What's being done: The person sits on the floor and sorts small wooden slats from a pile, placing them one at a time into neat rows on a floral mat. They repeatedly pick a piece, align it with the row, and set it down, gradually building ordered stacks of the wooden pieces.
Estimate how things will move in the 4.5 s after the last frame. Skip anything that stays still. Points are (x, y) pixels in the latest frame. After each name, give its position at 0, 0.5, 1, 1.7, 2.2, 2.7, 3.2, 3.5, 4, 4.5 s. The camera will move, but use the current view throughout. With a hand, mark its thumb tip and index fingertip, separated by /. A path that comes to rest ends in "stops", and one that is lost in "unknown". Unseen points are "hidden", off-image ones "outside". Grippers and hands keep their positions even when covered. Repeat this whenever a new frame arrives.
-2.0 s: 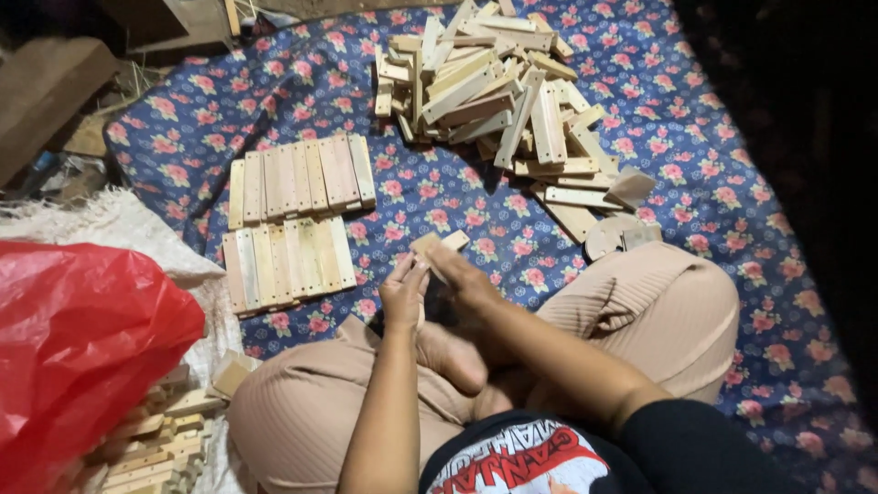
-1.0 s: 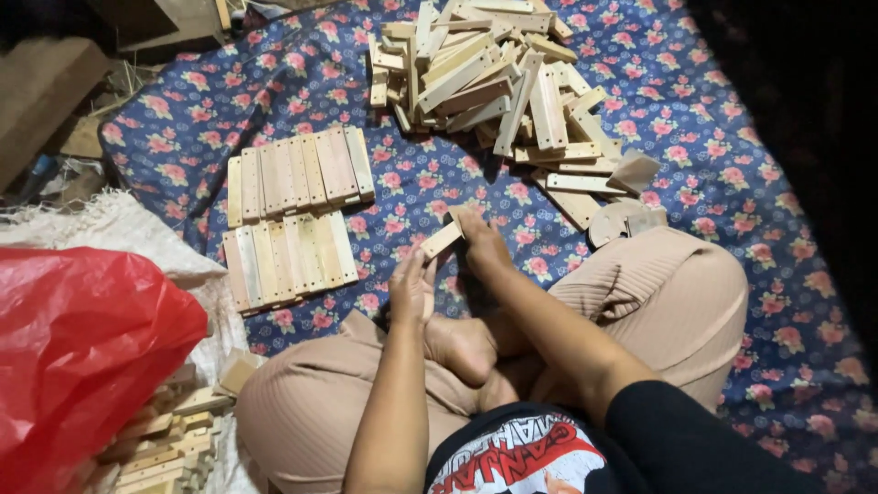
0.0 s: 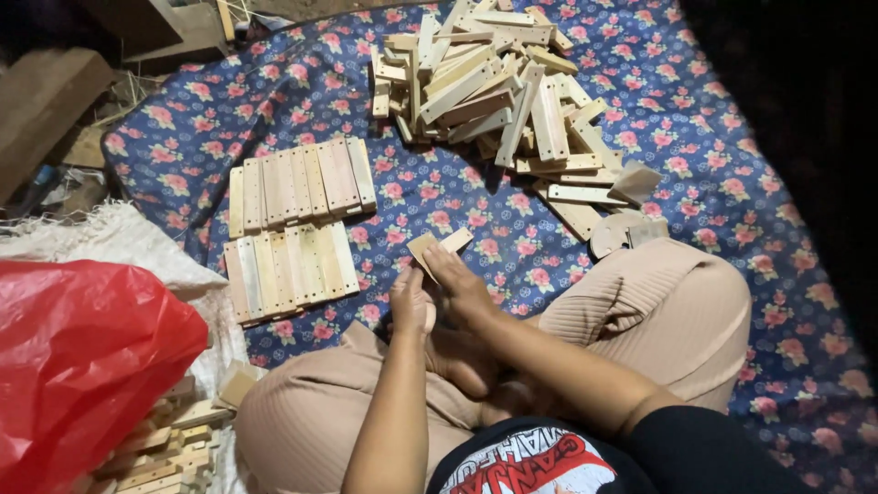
piece of brown sandpaper: (424, 250) (419, 251) (431, 252) (417, 258) (422, 248) (445, 229) (450, 228) (432, 240) (424, 251) (443, 245)
beige wooden slat: (449, 246) (453, 241) (455, 246) (442, 253) (438, 251) (432, 257) (430, 257) (426, 261) (443, 253) (434, 265)
left hand: (423, 266)/(419, 255) (421, 270)/(422, 265) (425, 269)/(417, 265) (422, 285)/(423, 274) (429, 273)/(420, 267) (423, 273)/(419, 276) (422, 275)/(420, 282) (423, 276)/(419, 268) (431, 268)/(413, 253) (418, 267)/(415, 257)
right hand: (440, 287)/(422, 252) (433, 259)/(433, 251) (443, 288)/(430, 255) (435, 275)/(419, 260) (434, 254)/(427, 245) (455, 226)/(438, 244) (456, 253)/(449, 228) (442, 241)/(430, 249) (457, 285)/(426, 256) (450, 287)/(441, 252)

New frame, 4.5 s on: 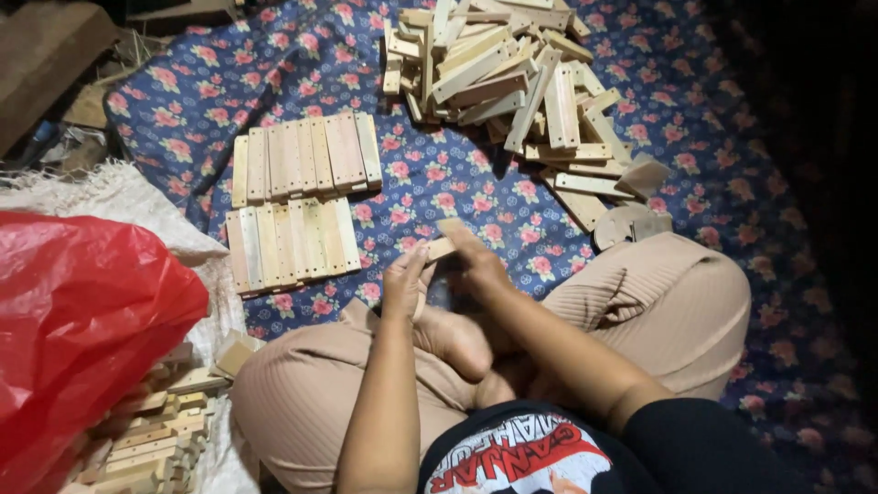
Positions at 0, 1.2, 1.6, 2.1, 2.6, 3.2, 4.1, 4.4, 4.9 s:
piece of brown sandpaper: (451, 229) (470, 226) (377, 270) (361, 277) (411, 258) (549, 168) (418, 251) (458, 215) (421, 237)
beige wooden slat: (442, 248) (414, 243) (348, 242) (338, 243) (330, 227) stops
grayish pale wooden slat: (532, 100) (532, 100) (532, 100) (532, 100) (532, 100) (541, 95) (454, 233) (440, 225) (441, 223)
left hand: (426, 250)/(422, 239) (394, 267)/(395, 256) (355, 278)/(342, 272) (346, 272)/(340, 277) (358, 265)/(330, 273) (534, 160)/(506, 142) (420, 265)/(417, 262) (432, 255)/(407, 254) (428, 259)/(402, 246)
right hand: (455, 272)/(449, 236) (487, 221)/(473, 214) (362, 251)/(366, 236) (348, 252)/(350, 240) (396, 235)/(407, 205) (543, 180)/(553, 167) (437, 285)/(415, 252) (450, 230)/(448, 212) (428, 244)/(411, 249)

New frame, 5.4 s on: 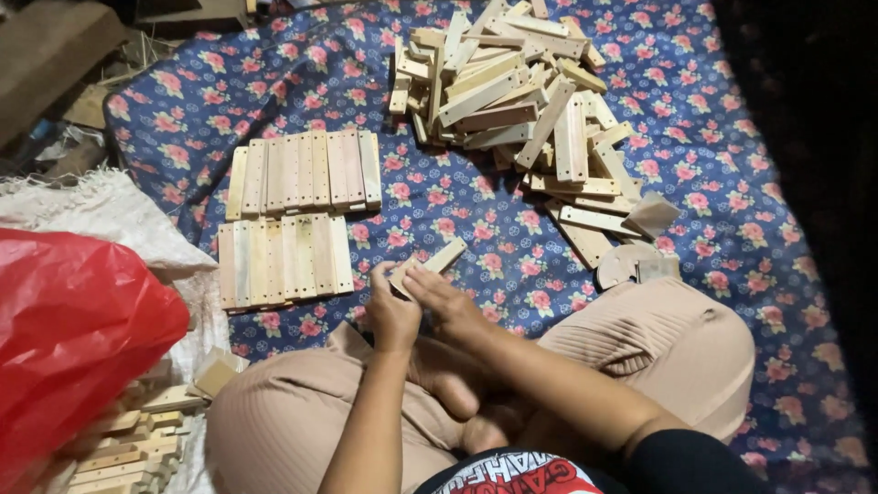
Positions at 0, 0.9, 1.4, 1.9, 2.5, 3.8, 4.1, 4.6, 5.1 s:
piece of brown sandpaper: (405, 277) (419, 269) (454, 246) (459, 238) (427, 261) (423, 257) (454, 239) (440, 241) (455, 238)
left hand: (408, 282)/(394, 269) (426, 297)/(398, 265) (432, 294)/(401, 266) (436, 291)/(398, 268) (429, 291)/(399, 266) (423, 287)/(391, 264) (427, 293)/(391, 264) (425, 294)/(391, 265) (425, 286)/(413, 286)
right hand: (434, 309)/(404, 281) (426, 282)/(418, 268) (456, 249)/(443, 250) (466, 269)/(456, 247) (424, 286)/(414, 266) (428, 266)/(417, 270) (468, 273)/(450, 242) (430, 240)/(438, 246) (476, 260)/(453, 240)

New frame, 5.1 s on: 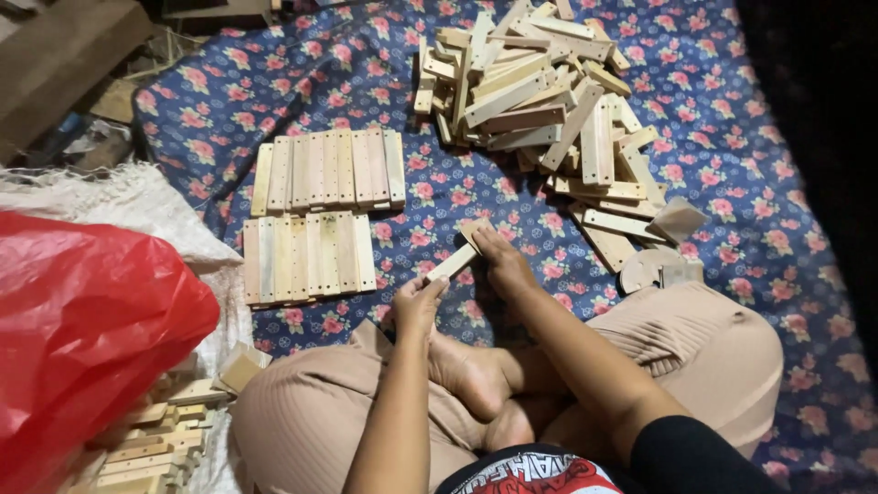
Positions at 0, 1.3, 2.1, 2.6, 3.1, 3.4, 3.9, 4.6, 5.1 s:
piece of brown sandpaper: (475, 231) (453, 244) (434, 254) (469, 235) (478, 233) (477, 240) (460, 245) (471, 242) (468, 244)
left hand: (442, 279)/(429, 278) (440, 283)/(432, 274) (440, 285)/(431, 277) (446, 286)/(438, 278) (449, 286)/(441, 272) (449, 281)/(434, 265) (439, 270)/(430, 260) (425, 270)/(423, 261) (425, 272)/(423, 263)
right hand: (495, 254)/(472, 233) (465, 294)/(454, 251) (444, 259)/(432, 243) (452, 235)/(454, 235) (479, 262)/(480, 235) (490, 261)/(473, 244) (471, 249)/(456, 253) (477, 250)/(470, 247) (474, 249)/(476, 243)

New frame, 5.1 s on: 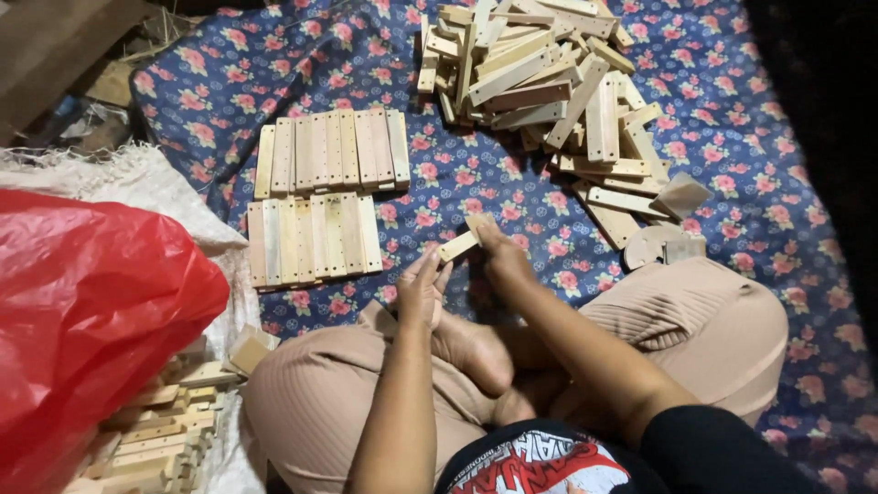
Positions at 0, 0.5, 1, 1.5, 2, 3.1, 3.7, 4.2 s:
piece of brown sandpaper: (479, 224) (446, 224) (417, 234) (426, 226) (441, 220) (434, 243) (487, 210) (476, 220)
grayish pale wooden slat: (458, 246) (445, 236) (444, 234) (448, 225) (442, 233) (464, 236) (465, 240) (464, 248)
left hand: (433, 252)/(431, 244) (426, 246)/(421, 240) (415, 251)/(408, 247) (418, 242)/(413, 238) (415, 246)/(411, 240) (443, 264)/(448, 269) (454, 262)/(450, 254) (462, 265)/(456, 256)
right hand: (485, 229)/(486, 223) (460, 226)/(448, 246) (430, 270)/(416, 239) (442, 271)/(427, 235) (451, 236)/(442, 230) (447, 273)/(434, 243) (481, 216)/(471, 215) (481, 242)/(474, 221)

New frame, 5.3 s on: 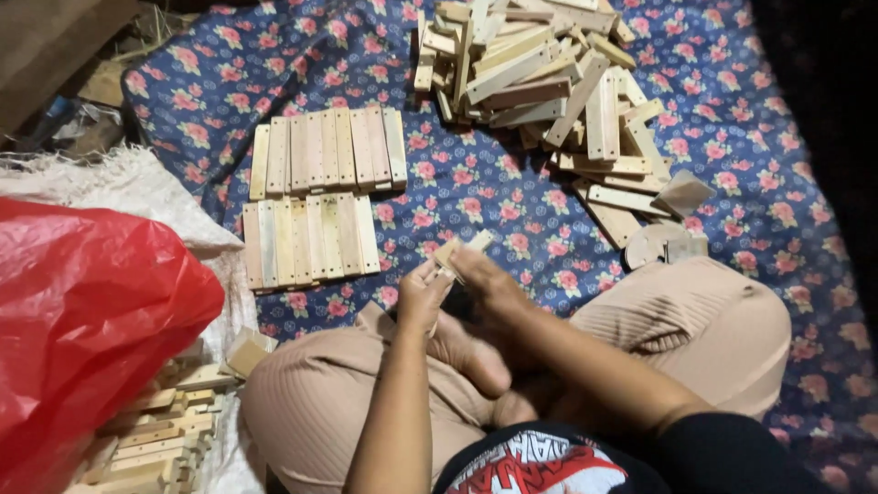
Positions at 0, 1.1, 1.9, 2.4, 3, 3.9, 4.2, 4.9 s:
piece of brown sandpaper: (450, 254) (392, 265) (384, 263) (514, 214) (637, 167) (503, 231) (473, 254) (510, 215)
grayish pale wooden slat: (464, 255) (381, 240) (373, 241) stops
cream wooden slat: (597, 117) (597, 117) (597, 117) (597, 117) (609, 124) (496, 243) (494, 243) (489, 250)
left hand: (453, 276)/(437, 256) (381, 275)/(367, 277) (375, 278)/(368, 285) (498, 227)/(482, 215) (597, 170)/(582, 160) (482, 269)/(467, 254) (459, 268)/(457, 263) (480, 269)/(471, 255)
right hand: (459, 263)/(454, 252) (382, 251)/(389, 245) (372, 247)/(379, 235) (517, 215)/(520, 207) (644, 169)/(642, 158) (501, 229)/(490, 246) (479, 287)/(463, 261) (516, 248)/(506, 214)

